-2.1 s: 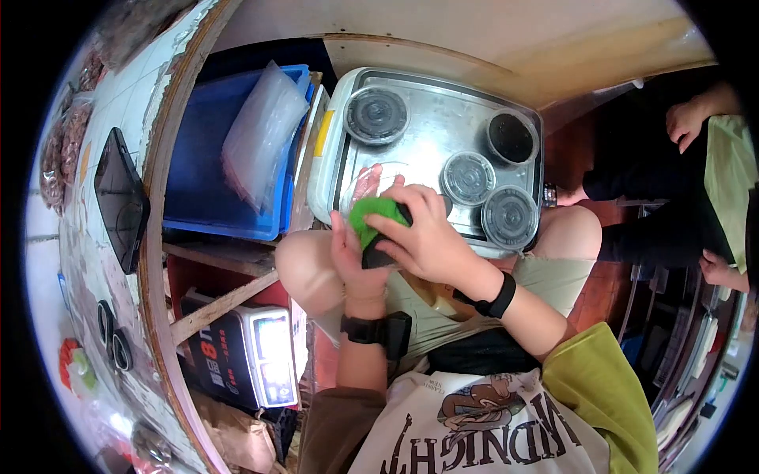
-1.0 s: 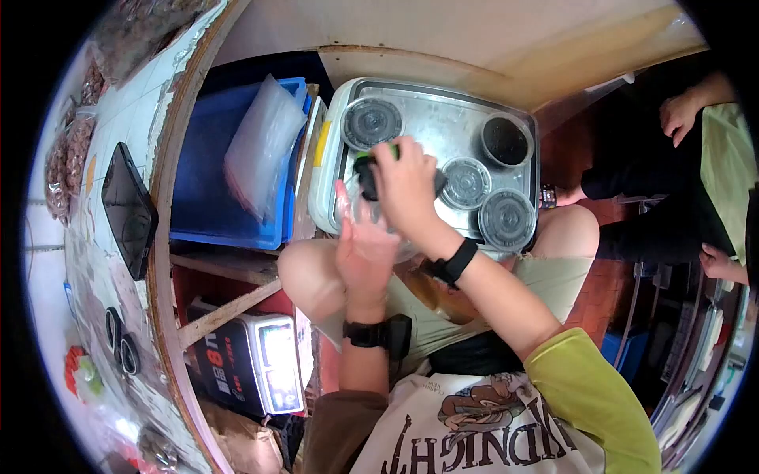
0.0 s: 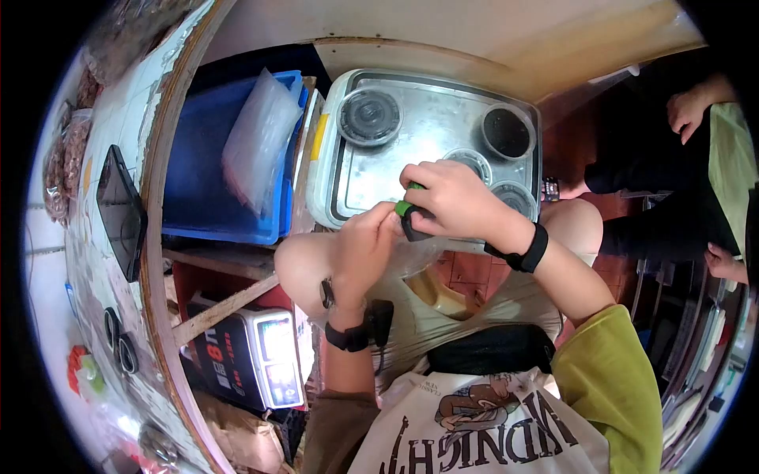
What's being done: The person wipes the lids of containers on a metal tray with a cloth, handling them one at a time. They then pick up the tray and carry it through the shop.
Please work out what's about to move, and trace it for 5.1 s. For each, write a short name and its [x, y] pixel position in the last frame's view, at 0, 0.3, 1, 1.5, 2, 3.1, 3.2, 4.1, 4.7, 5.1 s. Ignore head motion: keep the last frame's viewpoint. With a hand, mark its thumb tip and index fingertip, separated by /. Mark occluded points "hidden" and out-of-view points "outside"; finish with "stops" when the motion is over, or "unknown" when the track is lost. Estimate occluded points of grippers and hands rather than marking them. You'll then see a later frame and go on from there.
green and black cloth: [413, 214] [429, 199] [439, 194] [450, 222] [468, 188] [399, 196] [392, 197] stops
clear plastic lid: [406, 241] [386, 217] [409, 197] [393, 209] [388, 188] [541, 113] [534, 117] [512, 132] [512, 131] [506, 129]
left hand: [393, 211]/[396, 209] [343, 196]/[356, 194] [381, 186]/[384, 186] [326, 201]/[360, 176] [362, 213]/[348, 169] [521, 102]/[510, 94] [519, 108]/[503, 96] [489, 136]/[483, 116] [509, 159]/[505, 114] [502, 159]/[491, 107]
right hand: [417, 210]/[420, 198] [430, 193]/[432, 181] [450, 196]/[452, 173] [461, 229]/[461, 217] [480, 185]/[483, 154] [569, 122]/[560, 106] [556, 123]/[557, 108] [530, 146]/[538, 130] [513, 160]/[521, 109] [500, 144]/[504, 106]

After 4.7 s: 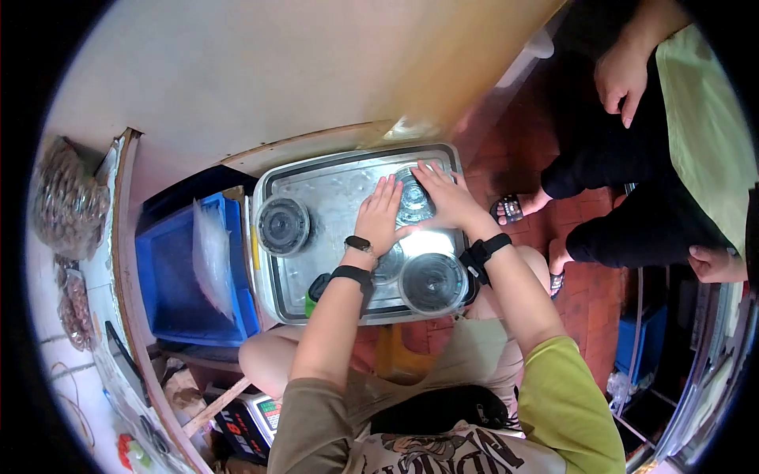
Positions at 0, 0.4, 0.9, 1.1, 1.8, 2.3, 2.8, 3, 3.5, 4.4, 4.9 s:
green and black cloth: [318, 294] [318, 294] [318, 294] [318, 294] [323, 295] [330, 276] [342, 255] [350, 223] [310, 198] [330, 264] [321, 301]
round plastic container of dark food: [283, 225] [283, 225] [283, 225] [283, 225] [283, 225] [290, 220] [281, 221] [240, 230] [195, 231] [201, 232] [216, 221]
left hand: [417, 226]/[399, 179] [413, 226]/[384, 176] [416, 226]/[383, 182] [417, 226]/[379, 181] [274, 233]/[265, 239] [285, 230]/[270, 230] [274, 243]/[268, 223] [237, 255]/[232, 233] [196, 258]/[192, 240] [202, 258]/[199, 241] [211, 250]/[213, 230]
right hand: [422, 226]/[415, 166] [401, 216]/[393, 173] [413, 195]/[417, 160] [423, 199]/[441, 157] [329, 319]/[310, 298] [314, 283]/[321, 275] [308, 256]/[328, 235] [318, 218]/[348, 201] [292, 207]/[280, 177] [317, 272]/[306, 239] [307, 300]/[293, 290]

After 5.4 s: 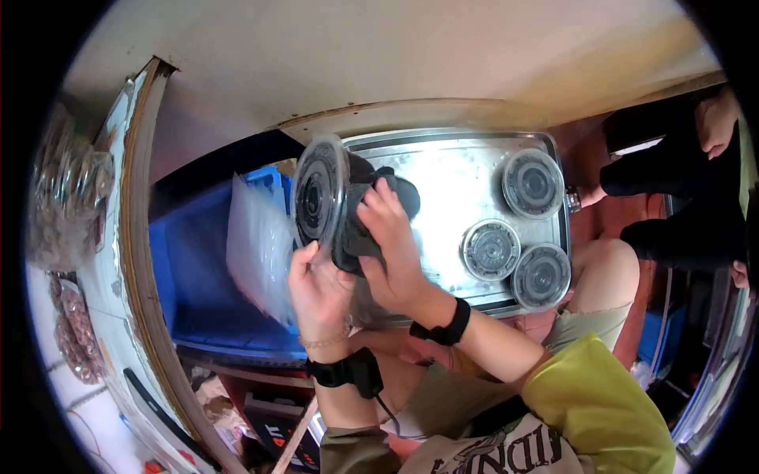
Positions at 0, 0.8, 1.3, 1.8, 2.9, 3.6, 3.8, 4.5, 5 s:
green and black cloth: [377, 219] [373, 216] [372, 212] [403, 308] [417, 269] [419, 298] stops
round plastic container of dark food: [336, 199] [337, 225] [349, 233] [369, 251] [382, 232] [384, 185] [381, 186] [378, 178] [378, 178]
left hand: [308, 245]/[327, 219] [291, 234]/[314, 208] [297, 230]/[318, 210] [313, 228]/[330, 201] [339, 214]/[353, 198] [352, 183]/[356, 170] [353, 180]/[351, 171] [372, 186]/[349, 160] [382, 190]/[356, 161]
right hand: [374, 245]/[374, 196] [369, 182]/[344, 173] [376, 182]/[336, 188] [389, 206]/[357, 221] [421, 225]/[413, 218] [411, 178]/[417, 164] [408, 180]/[416, 166] unknown

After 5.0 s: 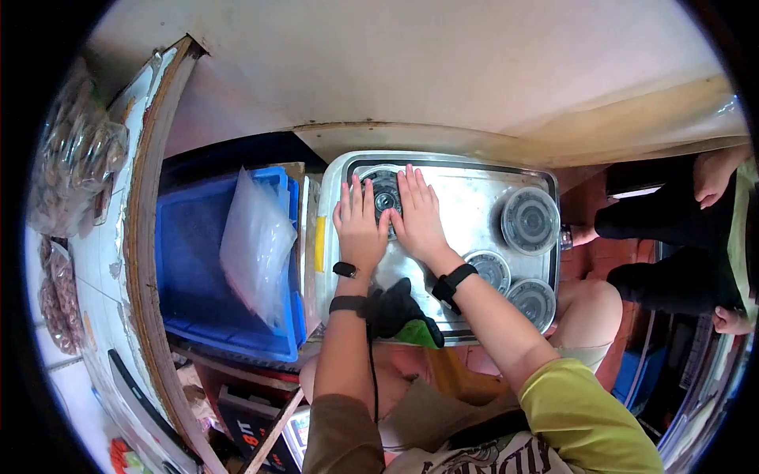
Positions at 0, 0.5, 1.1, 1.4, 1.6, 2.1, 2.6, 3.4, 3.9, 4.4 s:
green and black cloth: [406, 316] [406, 316] [406, 316] [406, 316] [406, 316] [406, 316] [406, 316] [424, 237] [486, 201] [492, 221]
clear plastic lid: [530, 219] [530, 219] [530, 219] [530, 219] [527, 219] [525, 222] [532, 211] [376, 242] [396, 245] [474, 213]
round plastic container of dark food: [528, 220] [528, 220] [528, 220] [528, 220] [524, 222] [524, 224] [530, 214] [377, 245] [397, 249] [473, 216]
left hand: [386, 209]/[366, 177] [382, 238]/[346, 195] [399, 252]/[364, 220] [413, 260]/[378, 224] [420, 259]/[394, 220] [498, 247]/[485, 229] [519, 213]/[507, 204] [338, 257]/[348, 232] [356, 255]/[364, 232] [444, 219]/[438, 205]
right hand: [391, 209]/[403, 169] [398, 231]/[410, 178] [371, 212]/[372, 169] [387, 201]/[390, 162] [519, 195]/[538, 171] [541, 220]/[543, 216] [552, 220]/[549, 214] [406, 281]/[405, 252] [483, 206]/[487, 184] [497, 253]/[476, 246]

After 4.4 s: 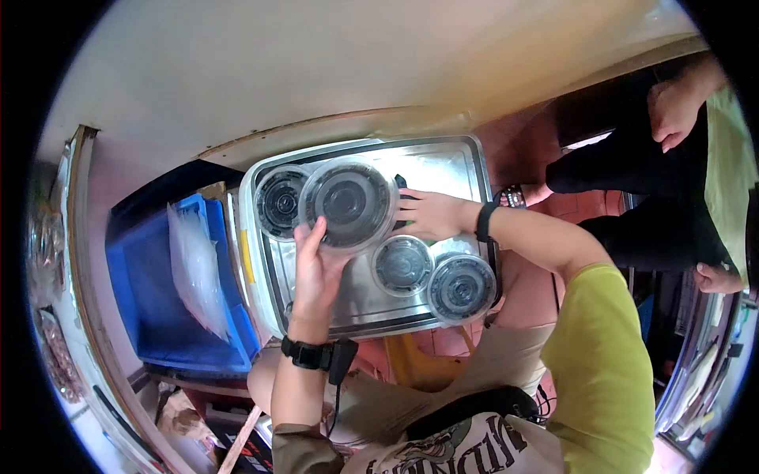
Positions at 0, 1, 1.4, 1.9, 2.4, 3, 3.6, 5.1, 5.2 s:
green and black cloth: [402, 201] [455, 191] [479, 212] [489, 228] [473, 212] [468, 230] [472, 275] hidden hidden
clear plastic lid: [347, 205] [370, 176] stops
round plastic container of dark food: [347, 209] [370, 180] stops
small round lidded container: [402, 264] [402, 264] [400, 270] [305, 274] stops
round plastic container of dark food: [461, 288] [461, 288] [461, 288] [461, 288] [457, 285] [380, 254] stops
left hand: [321, 217]/[322, 202] [357, 190]/[353, 182] [383, 266]/[370, 255] [287, 276]/[268, 271] [454, 322]/[478, 290] [385, 288]/[396, 254] [356, 332]/[343, 302] [576, 441]/[604, 427] [562, 434]/[586, 423]
right hand: [416, 234]/[390, 231] [474, 211]/[460, 194] [490, 206]/[479, 198] [502, 214]/[486, 205] [488, 195]/[474, 187] [457, 262]/[457, 240] [449, 290]/[450, 277] outside outside

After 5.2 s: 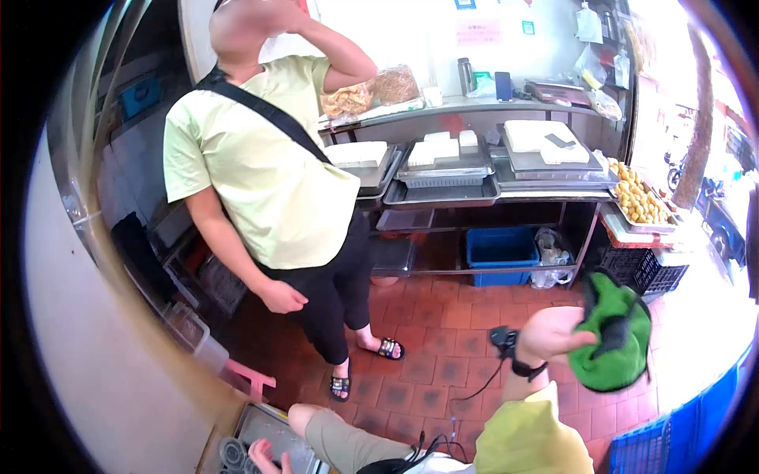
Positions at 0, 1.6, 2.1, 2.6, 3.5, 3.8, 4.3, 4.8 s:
clear plastic lid: [231, 451] [231, 451] [231, 451] [231, 451] [231, 451] [229, 450] [221, 450] [151, 444]
round plastic container of dark food: [232, 454] [232, 454] [232, 454] [232, 454] [232, 454] [230, 451] [222, 451] [151, 446]
round plastic container of dark food: [258, 470] [258, 470] [258, 470] [258, 470] [258, 470] [264, 470] [258, 471] outside
metal tray: [268, 442] [268, 442] [268, 442] [268, 442] [273, 470] [280, 472] [271, 473] outside

